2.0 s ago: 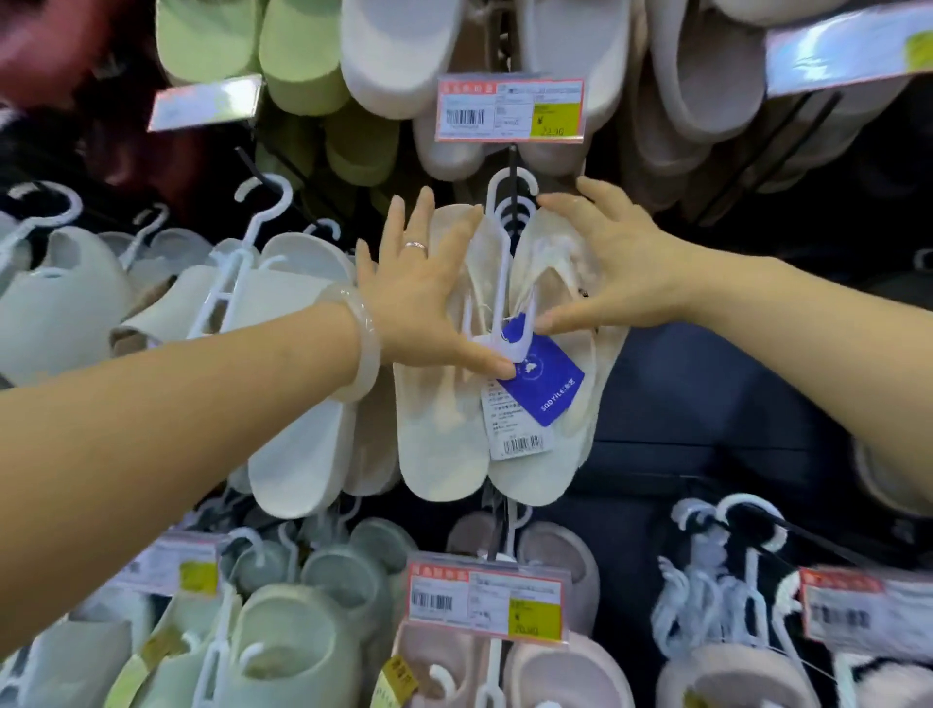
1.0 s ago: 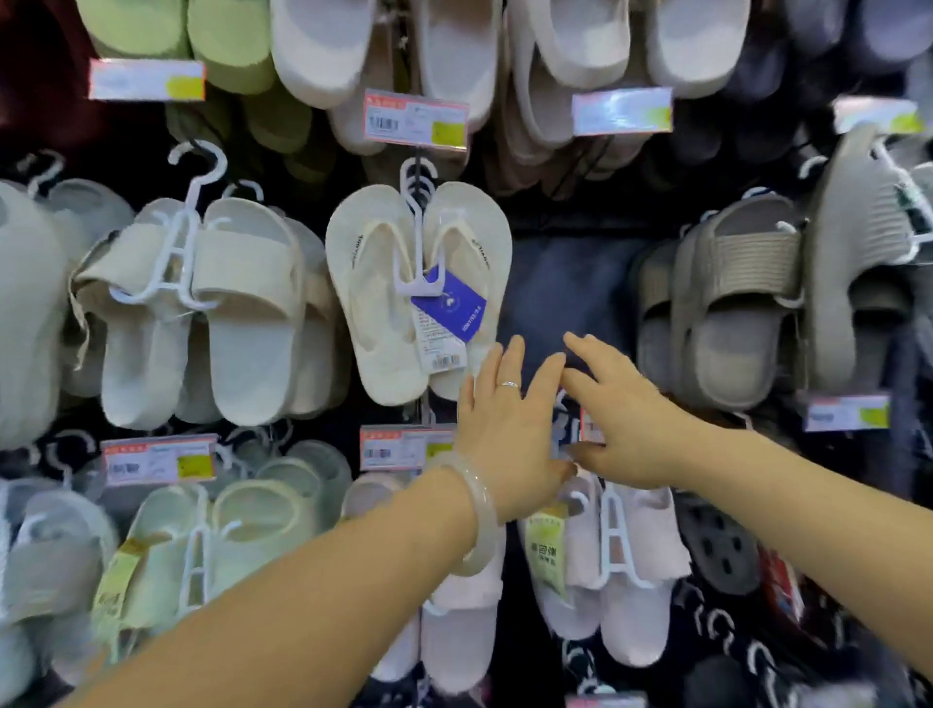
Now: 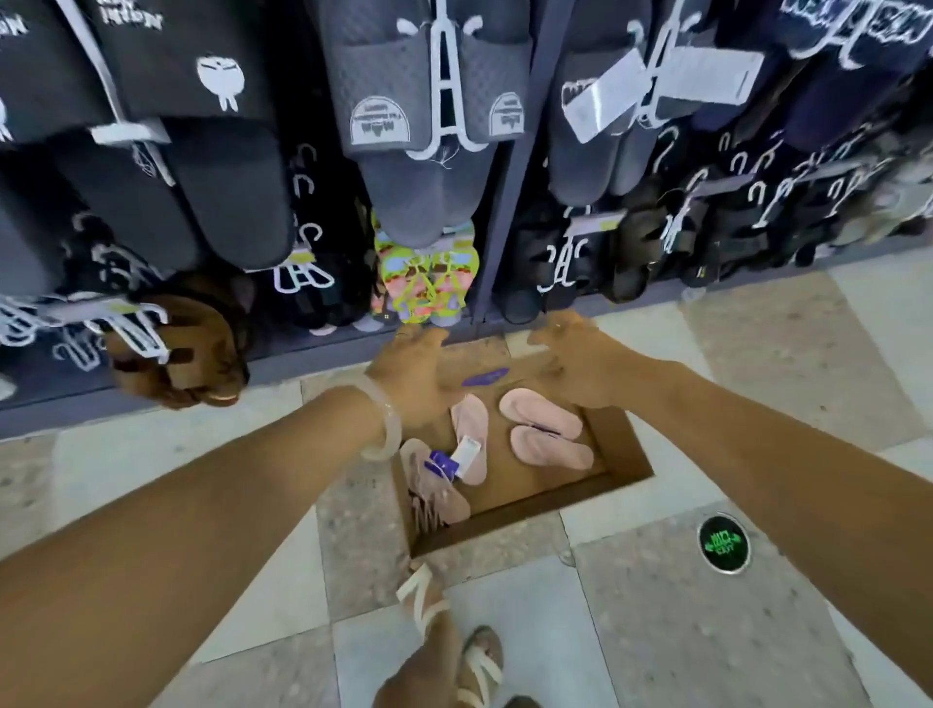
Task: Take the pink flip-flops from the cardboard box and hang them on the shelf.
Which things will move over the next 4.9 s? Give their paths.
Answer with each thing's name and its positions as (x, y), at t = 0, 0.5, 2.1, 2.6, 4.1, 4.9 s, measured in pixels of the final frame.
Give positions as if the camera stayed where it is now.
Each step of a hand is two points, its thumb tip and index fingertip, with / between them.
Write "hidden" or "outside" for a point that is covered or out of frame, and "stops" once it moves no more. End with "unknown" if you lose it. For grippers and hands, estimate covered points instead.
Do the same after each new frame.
pink flip-flop: (433, 483) (433, 483) (453, 472) stops
white plastic shoe hanger: (426, 512) (426, 512) (496, 439) (474, 439) (468, 437) (463, 435)
white plastic shoe hanger: (418, 515) (418, 515) (499, 458) stops
left hand: (464, 391)/(443, 330) (443, 432)/(447, 423) (451, 441)/(451, 436) (444, 438)/(441, 430) (448, 434)/(453, 416) (461, 417)/(455, 418)
right hand: (538, 365)/(531, 334) (476, 438)/(470, 427) (489, 413)/(485, 415) (471, 406)/(468, 409) (455, 405)/(453, 409) (453, 402)/(451, 406)

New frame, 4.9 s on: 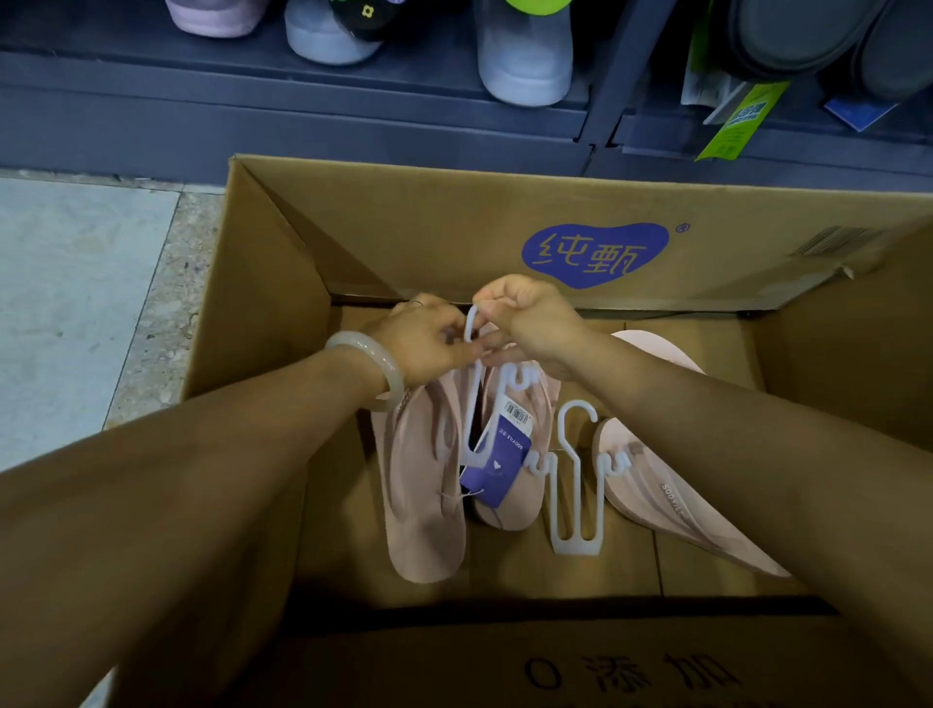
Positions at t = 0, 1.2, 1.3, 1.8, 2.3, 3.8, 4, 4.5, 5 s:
pink flip-flop: (423, 464) (430, 459) (427, 457) (429, 453) (432, 451) (387, 475) (393, 494) (417, 474) (419, 437)
pink flip-flop: (516, 435) (520, 415) (520, 417) (521, 425) (527, 433) (515, 455) (519, 455) (521, 460) (533, 478)
white plastic shoe hanger: (484, 394) (476, 379) (479, 378) (481, 375) (487, 372) (469, 396) (476, 401) (477, 418) (493, 404)
left hand: (491, 343)/(475, 346) (478, 327)/(471, 338) (481, 325)/(478, 339) (481, 313)/(478, 330) (485, 312)/(479, 326) (428, 375)/(431, 360) (440, 375)/(445, 364) (446, 373)/(447, 385) (395, 372)/(383, 370)
right hand: (482, 302)/(475, 306) (513, 373)/(505, 345) (510, 372)/(506, 346) (516, 352)/(496, 324) (519, 371)/(492, 337) (461, 375)/(456, 356) (460, 369)/(457, 361) (454, 385)/(454, 397) (491, 359)/(493, 364)

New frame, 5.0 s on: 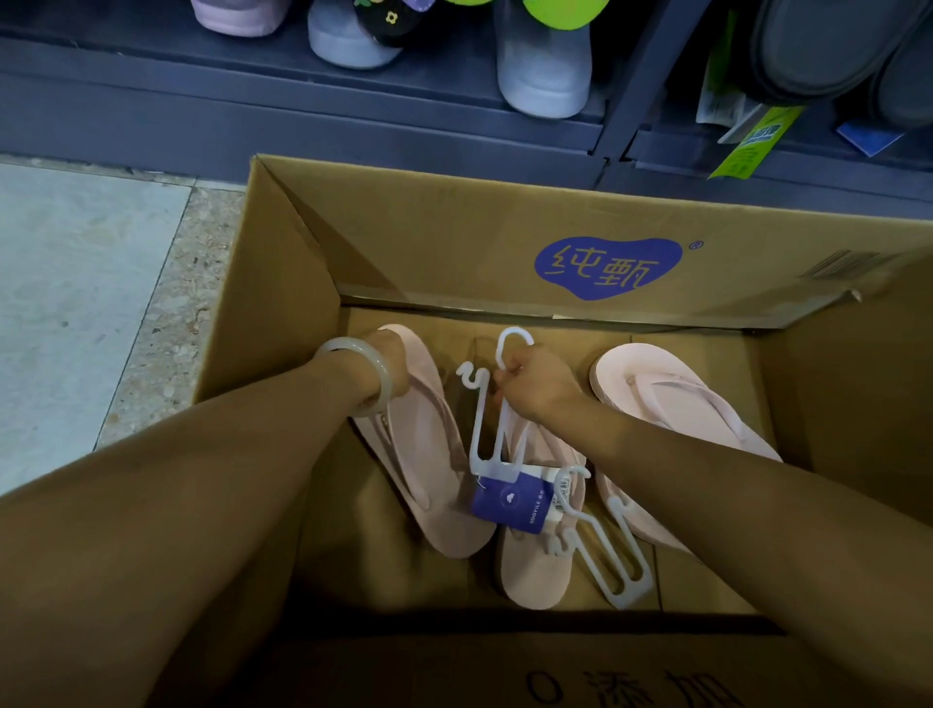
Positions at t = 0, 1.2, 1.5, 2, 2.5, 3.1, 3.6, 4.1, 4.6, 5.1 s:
pink flip-flop: (423, 442) (430, 472) (426, 465) (421, 459) (419, 460) (421, 453) (424, 468) (411, 468) (428, 453) (450, 445)
pink flip-flop: (539, 489) (539, 490) (532, 479) (526, 474) (527, 472) (530, 464) (541, 475) (526, 473) (545, 464) (632, 421)
white plastic shoe hanger: (499, 412) (486, 420) (484, 413) (481, 406) (482, 402) (493, 391) (496, 412) (475, 411) (496, 421) (591, 390)
left hand: (402, 376)/(389, 373) (458, 403)/(461, 381) (455, 387)/(458, 363) (454, 368)/(461, 341) (452, 375)/(464, 342) (454, 390)/(467, 341) (518, 317)/(506, 340) (493, 315)/(484, 345) (515, 327)/(515, 339) (581, 366)/(549, 385)
right hand: (498, 367)/(499, 372) (489, 373)/(497, 388) (484, 362)/(488, 371) (487, 359)/(494, 365) (486, 356)/(493, 365) (489, 342)/(506, 367) (507, 351)/(503, 352) (524, 343)/(511, 339) (497, 331)/(501, 353) (586, 320)/(662, 330)

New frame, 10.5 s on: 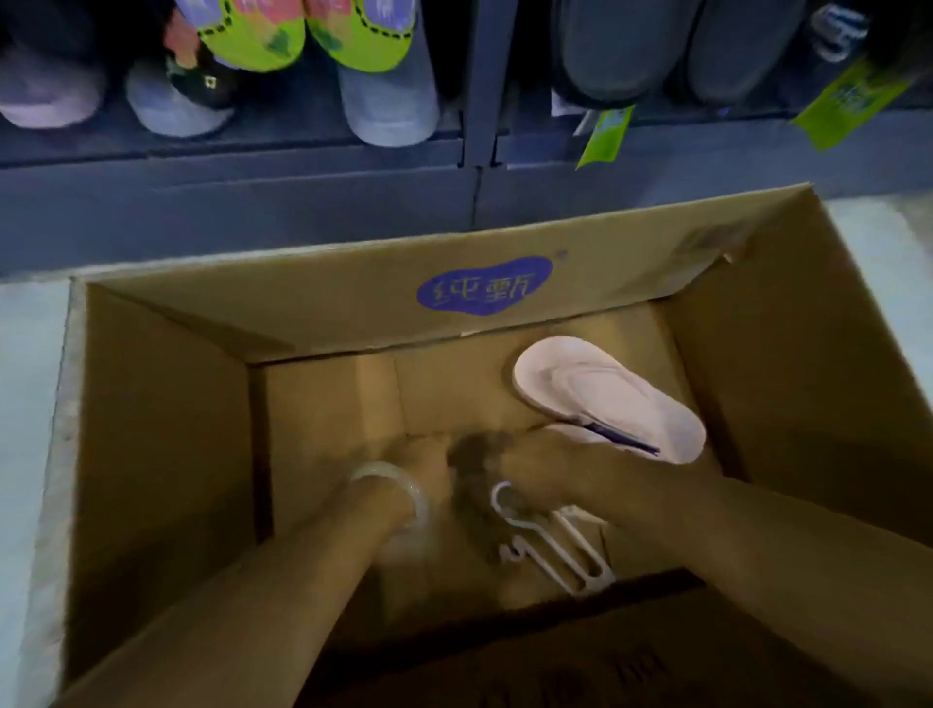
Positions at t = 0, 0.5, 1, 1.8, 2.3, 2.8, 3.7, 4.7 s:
white plastic shoe hanger: (551, 545) (631, 444) (657, 439) (502, 481) (465, 489) (455, 470) (453, 462) (465, 462)
pink flip-flop: (583, 445) (583, 445) (628, 489) (410, 487) (411, 487) (419, 490) (417, 485) (422, 499)

